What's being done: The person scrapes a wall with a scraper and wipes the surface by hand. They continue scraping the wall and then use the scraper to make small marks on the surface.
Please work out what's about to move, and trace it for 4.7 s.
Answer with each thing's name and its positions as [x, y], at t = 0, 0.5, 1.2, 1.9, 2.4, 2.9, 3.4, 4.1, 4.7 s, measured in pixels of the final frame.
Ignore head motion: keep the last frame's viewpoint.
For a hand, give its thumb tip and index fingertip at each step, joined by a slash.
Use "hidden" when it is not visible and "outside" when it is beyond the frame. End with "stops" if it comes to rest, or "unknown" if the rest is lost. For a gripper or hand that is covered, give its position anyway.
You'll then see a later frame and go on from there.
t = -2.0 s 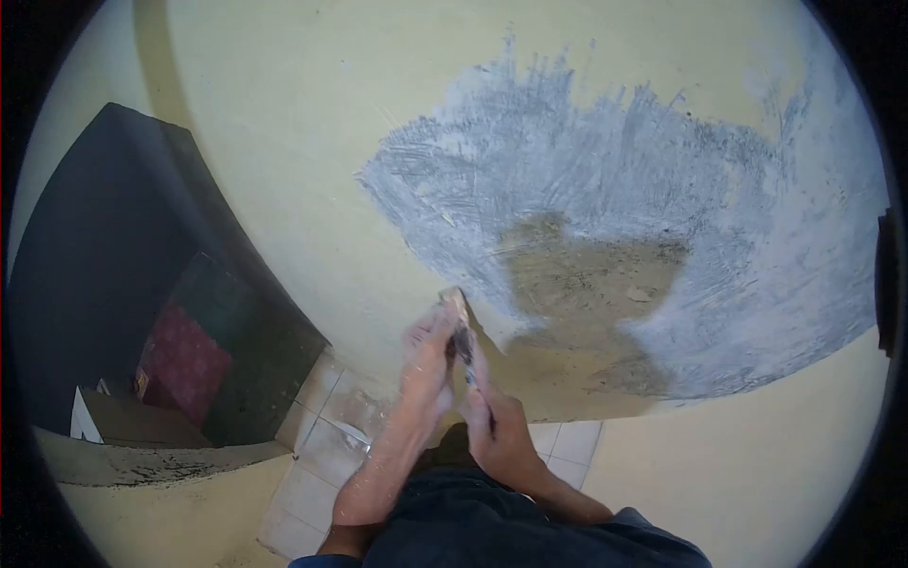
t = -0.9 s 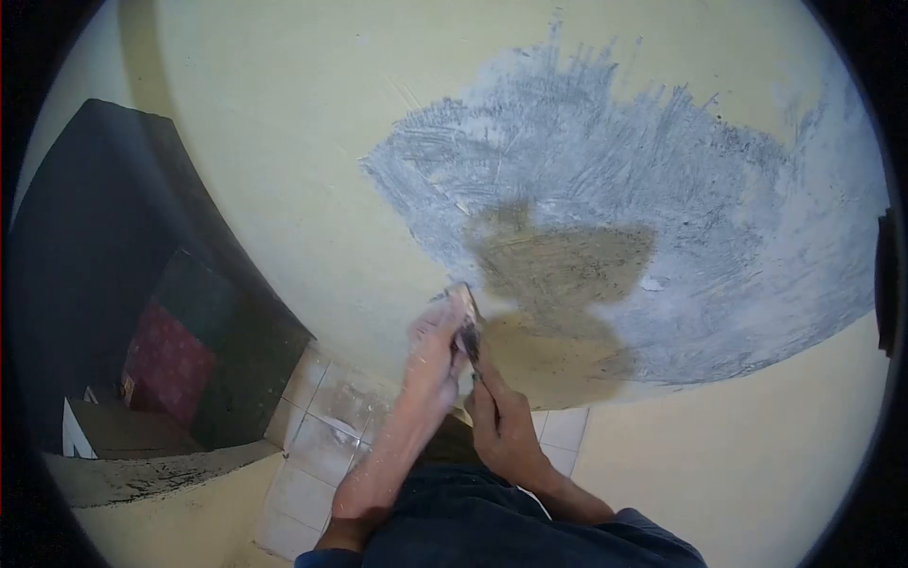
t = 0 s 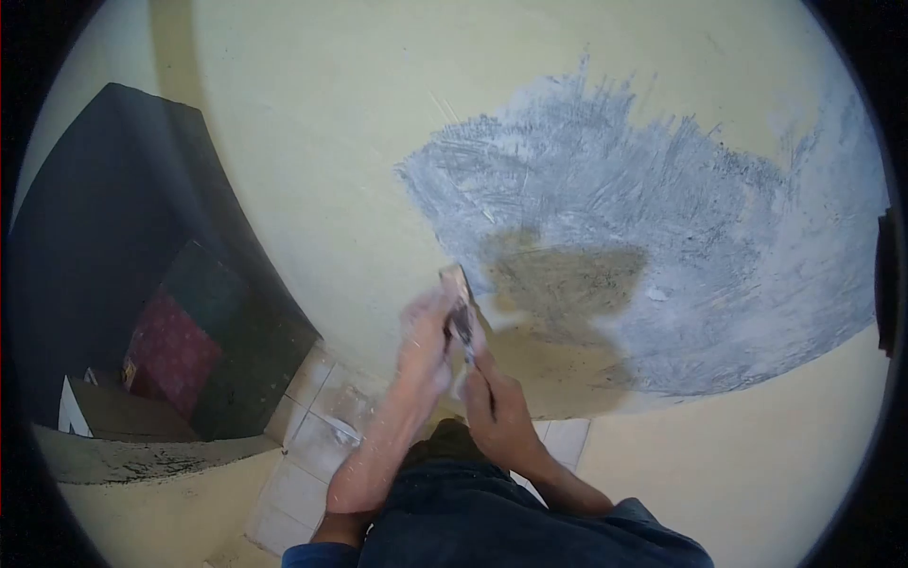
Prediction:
metal paint scraper: [463, 327] [458, 333] [470, 342] [462, 340] [459, 349] [464, 346] [458, 343] [469, 355] [462, 346]
left hand: [453, 280]/[465, 297] [449, 287]/[459, 310] [460, 301]/[467, 317] [456, 297]/[465, 313] [454, 299]/[462, 318] [451, 303]/[462, 321] [455, 308]/[461, 326] [466, 313]/[472, 323] [450, 299]/[459, 316]
right hand: [473, 380]/[468, 345] [468, 385]/[468, 344] [476, 393]/[477, 356] [478, 388]/[480, 347] [467, 392]/[471, 358] [473, 386]/[479, 343] [462, 383]/[471, 340] [464, 389]/[475, 346] [473, 387]/[487, 340]

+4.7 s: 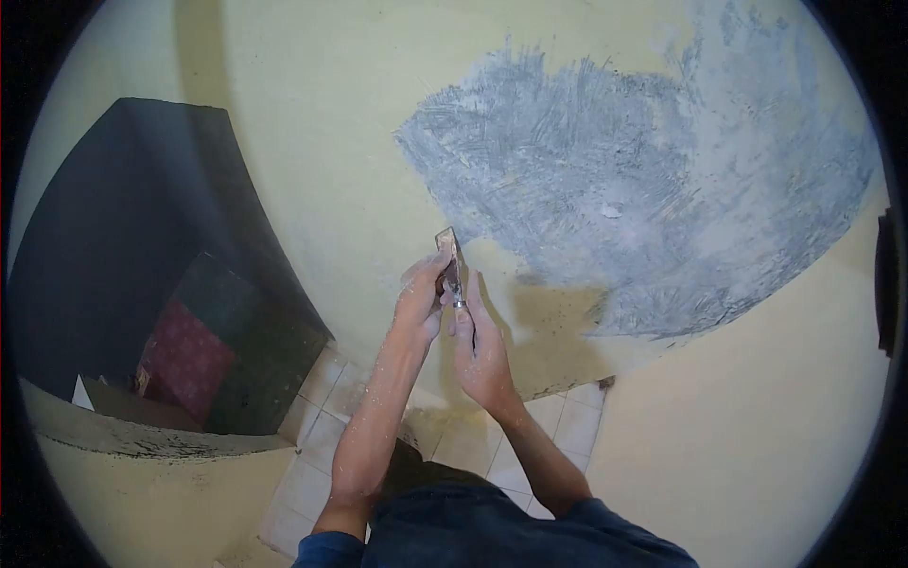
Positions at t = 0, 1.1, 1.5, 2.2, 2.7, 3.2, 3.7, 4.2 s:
metal paint scraper: [455, 284] [448, 274] [450, 275] [453, 272] [454, 271] [453, 276] [452, 274] [437, 257]
left hand: [444, 247]/[453, 263] [444, 243]/[451, 258] [441, 244]/[459, 256] [443, 238]/[461, 246] [445, 236]/[462, 248] [448, 233]/[460, 253] [443, 230]/[456, 244] [434, 215]/[447, 228]
right hand: [466, 315]/[476, 275] [452, 332]/[460, 266] [458, 321]/[466, 264] [459, 312]/[465, 262] [461, 312]/[464, 264] [458, 311]/[463, 263] [453, 304]/[457, 269] [441, 294]/[449, 247]

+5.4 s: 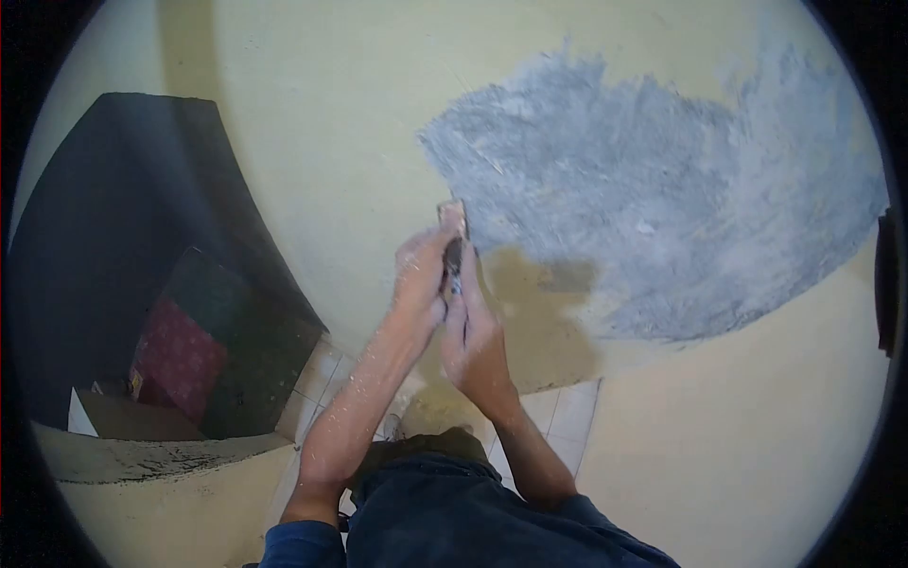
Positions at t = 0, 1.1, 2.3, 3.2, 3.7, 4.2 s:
metal paint scraper: [454, 263] [483, 275] [476, 294] [472, 292] [467, 289] [466, 286]
left hand: [447, 219]/[460, 235] [471, 257]/[493, 258] [473, 255]/[482, 276] [463, 256]/[478, 280] [460, 251]/[476, 273] [459, 246]/[475, 268]
right hand: [461, 295]/[476, 241] [507, 311]/[494, 269] [485, 323]/[489, 276] [477, 309]/[481, 301] [473, 314]/[478, 316] [469, 313]/[474, 311]

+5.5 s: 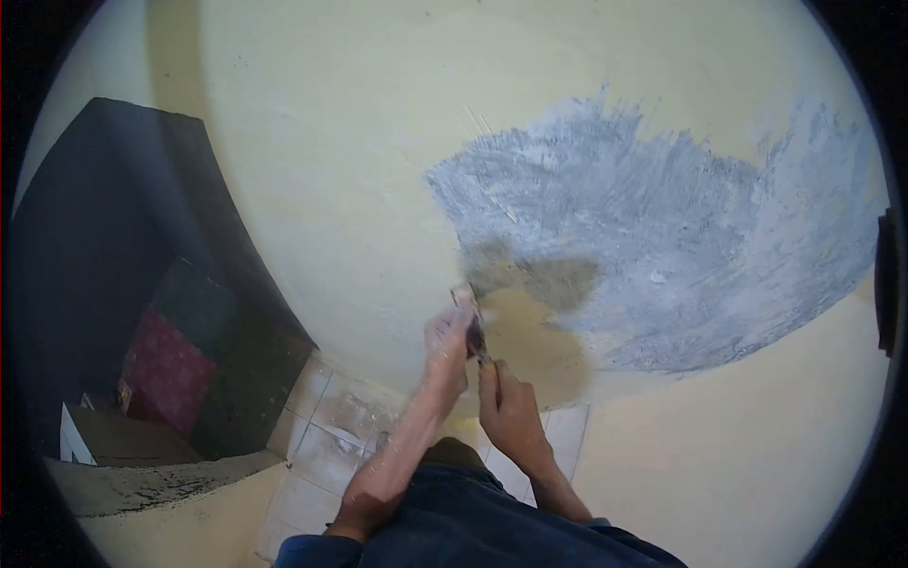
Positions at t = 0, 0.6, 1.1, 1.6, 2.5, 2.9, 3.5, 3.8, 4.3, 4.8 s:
metal paint scraper: [475, 338] [467, 329] [476, 331] [479, 336] [481, 325] [484, 317] [486, 327] [490, 324] [485, 325] [470, 318]
left hand: [463, 294]/[483, 313] [458, 282]/[473, 308] [466, 282]/[476, 310] [470, 287]/[486, 311] [467, 284]/[493, 293] [470, 277]/[502, 292] [462, 278]/[494, 289] [466, 280]/[490, 297] [466, 279]/[484, 302] [460, 271]/[479, 298]
right hand: [485, 371]/[488, 380] [473, 364]/[475, 370] [476, 360]/[474, 369] [481, 365]/[480, 376] [496, 367]/[504, 354] [506, 375]/[500, 339] [509, 370]/[504, 340] [507, 372]/[503, 340] [499, 377]/[498, 346] [474, 363]/[485, 326]

